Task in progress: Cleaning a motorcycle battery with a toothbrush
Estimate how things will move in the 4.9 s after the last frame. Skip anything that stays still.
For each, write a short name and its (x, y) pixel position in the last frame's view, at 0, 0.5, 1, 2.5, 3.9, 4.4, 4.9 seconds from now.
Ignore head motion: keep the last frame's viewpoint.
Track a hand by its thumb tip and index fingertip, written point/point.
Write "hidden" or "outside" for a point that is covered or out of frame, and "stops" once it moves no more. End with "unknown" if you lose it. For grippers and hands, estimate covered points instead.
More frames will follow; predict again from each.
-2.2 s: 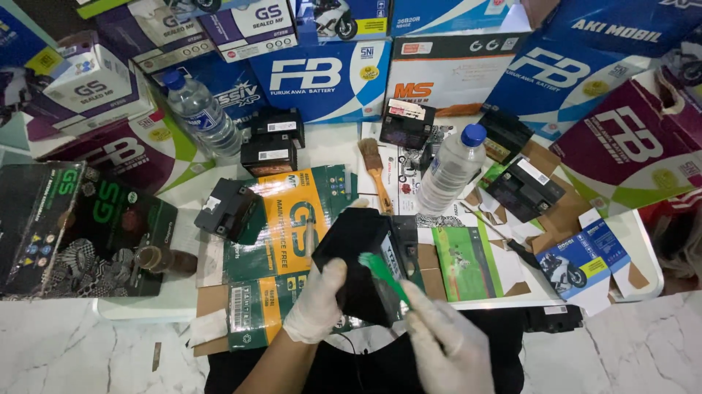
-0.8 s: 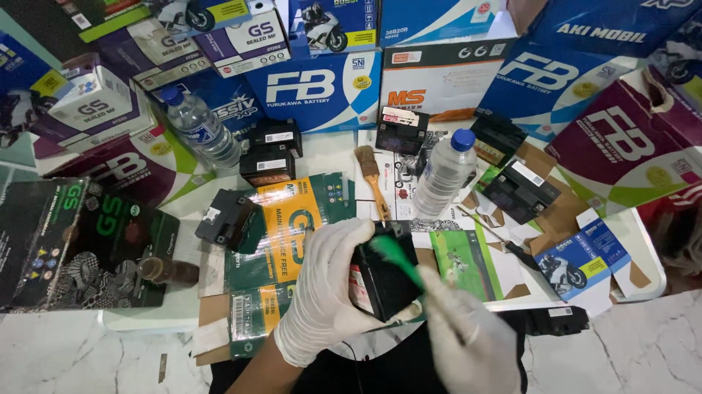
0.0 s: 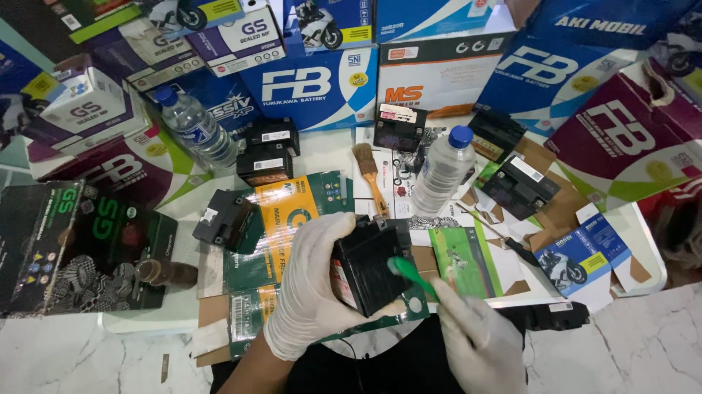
black YTZ5S motorcycle battery: (371, 266) (368, 266) (343, 247) (377, 233) stops
green toothbrush: (420, 281) (420, 283) (429, 294) (421, 194) (362, 274) (352, 271) (390, 267)
left hand: (401, 309)/(353, 217) (400, 302)/(349, 218) (381, 289)/(312, 197) (366, 288)/(341, 194) (360, 288)/(359, 220) (355, 289)/(346, 194) (367, 284)/(350, 201)
right hand: (442, 315)/(436, 286) (436, 315)/(434, 286) (444, 334)/(443, 304) (404, 231)/(411, 189) (386, 311)/(374, 281) (372, 304)/(364, 273) (405, 305)/(401, 268)

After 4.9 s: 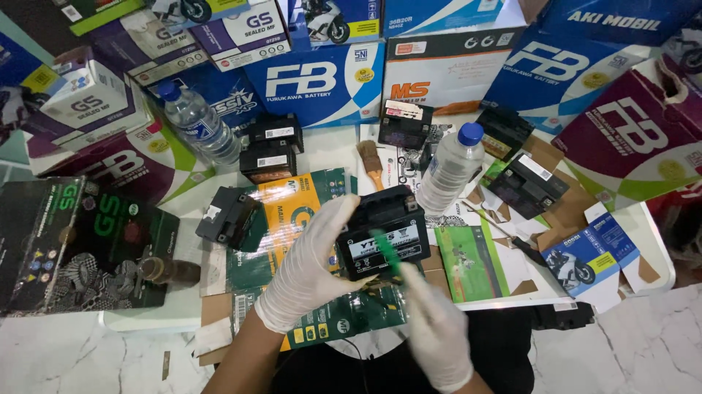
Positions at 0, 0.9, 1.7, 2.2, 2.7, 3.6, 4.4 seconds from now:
green toothbrush: (395, 265) (438, 265) (427, 281) (428, 278) (443, 268) (390, 253) (353, 272)
left hand: (372, 282)/(356, 198) (367, 280)/(371, 208) (368, 283)/(372, 210) (367, 281)/(372, 208) (366, 283)/(371, 209) (372, 280)/(336, 187) (363, 287)/(330, 183)
right hand: (410, 303)/(406, 266) (442, 298)/(447, 265) (436, 307)/(437, 278) (436, 312)/(440, 280) (448, 306)/(452, 273) (405, 293)/(402, 254) (370, 308)/(366, 276)

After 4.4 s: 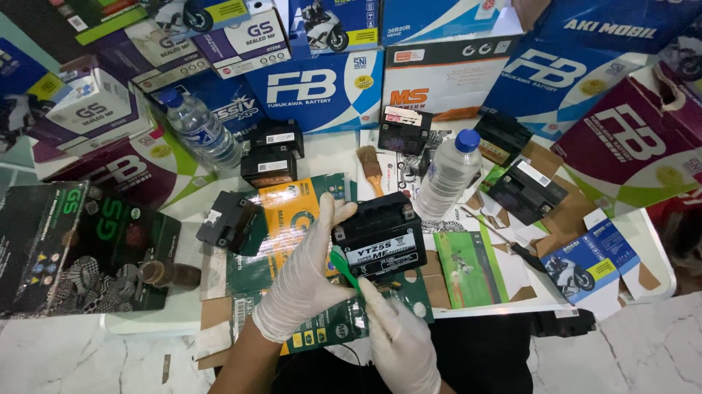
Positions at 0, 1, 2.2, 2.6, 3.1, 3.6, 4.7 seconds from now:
green toothbrush: (352, 279) (413, 249) (394, 266) (359, 286) (362, 288) (356, 280) (405, 273)
left hand: (361, 294)/(330, 191) (371, 288)/(334, 193) (367, 287)/(348, 199) (355, 292)/(347, 200) (356, 294)/(343, 198) (359, 291)/(347, 201) (366, 291)/(357, 208)
right hand: (369, 315)/(364, 283) (421, 294)/(424, 254) (402, 305)/(404, 271) (375, 319)/(370, 288) (388, 319)/(374, 290) (387, 310)/(370, 280) (420, 302)/(416, 270)

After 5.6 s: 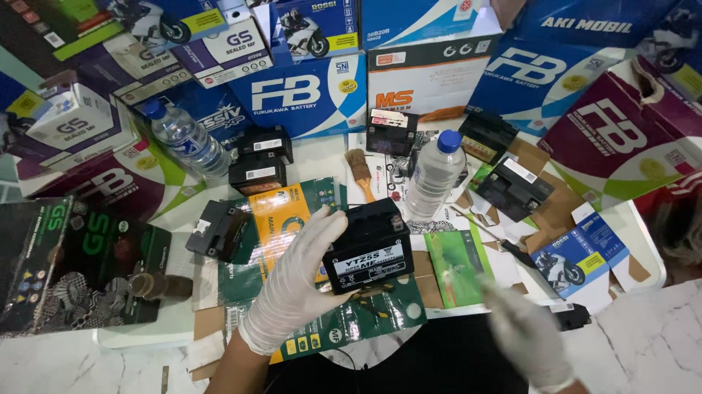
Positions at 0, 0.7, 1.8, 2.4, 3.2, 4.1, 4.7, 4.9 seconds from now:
black YTZ5S motorcycle battery: (367, 245) (367, 246) (371, 249) (376, 253) (369, 262) (356, 269) (359, 271) (362, 272)
green toothbrush: (478, 274) (462, 256) (439, 211) (435, 221) (447, 258) (391, 272) (381, 279) (359, 290)
left hand: (352, 295)/(347, 222) (353, 297)/(348, 222) (346, 291)/(351, 213) (377, 305)/(331, 203) (368, 302)/(356, 224) (366, 303)/(339, 230) (370, 306)/(343, 234) (364, 309)/(342, 235)
right hand: (489, 304)/(482, 280) (437, 287)/(447, 247) (387, 270)/(407, 221) (372, 276)/(410, 222) (446, 291)/(451, 267) (413, 320)/(405, 283) (412, 326)/(396, 288) (396, 347)/(379, 306)

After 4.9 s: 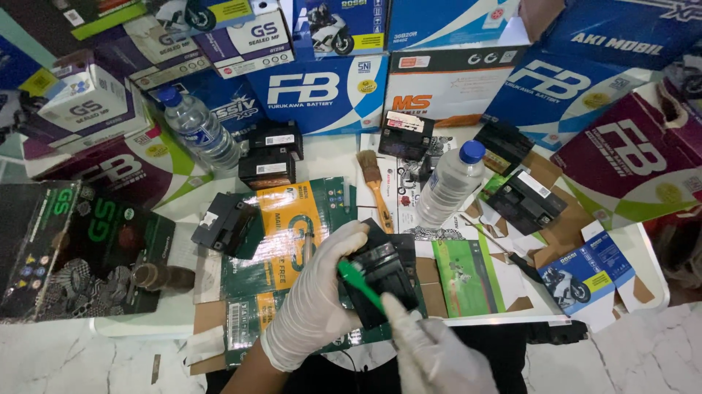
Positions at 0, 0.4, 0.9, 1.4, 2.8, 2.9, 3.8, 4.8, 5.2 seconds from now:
green toothbrush: (371, 293) (362, 302) (401, 321) (398, 329) (395, 323) (394, 298) (393, 320) (377, 300) (407, 329)
right hand: (405, 352)/(391, 310) (401, 358)/(382, 316) (444, 358)/(413, 329) (455, 359)/(408, 327) (435, 337)/(426, 327) (442, 319)/(410, 292) (434, 346)/(409, 316) (409, 345)/(393, 308) (437, 346)/(443, 366)

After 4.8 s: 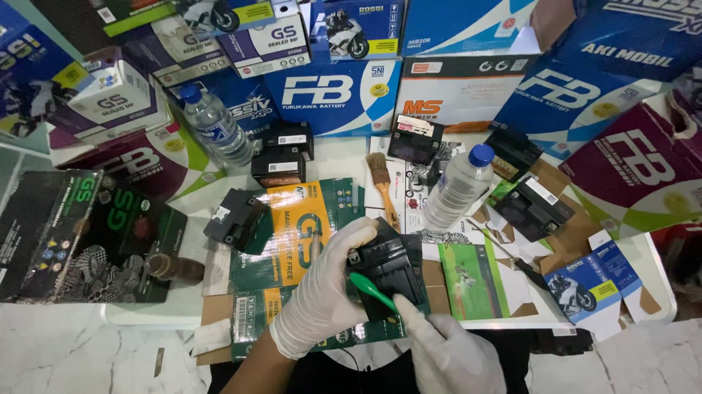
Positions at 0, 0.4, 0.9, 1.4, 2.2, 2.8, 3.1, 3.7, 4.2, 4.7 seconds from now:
green toothbrush: (384, 299) (411, 330) (421, 318) (412, 281) (421, 313) (410, 301) (405, 304) (400, 306) (398, 332) (411, 328)
right hand: (414, 344)/(399, 308) (441, 348)/(446, 369) (448, 375)/(430, 331) (429, 327)/(427, 290) (436, 358)/(432, 321) (428, 354)/(422, 316) (428, 358)/(417, 314) (422, 352)/(414, 315) (420, 357)/(423, 363) (438, 362)/(433, 353)

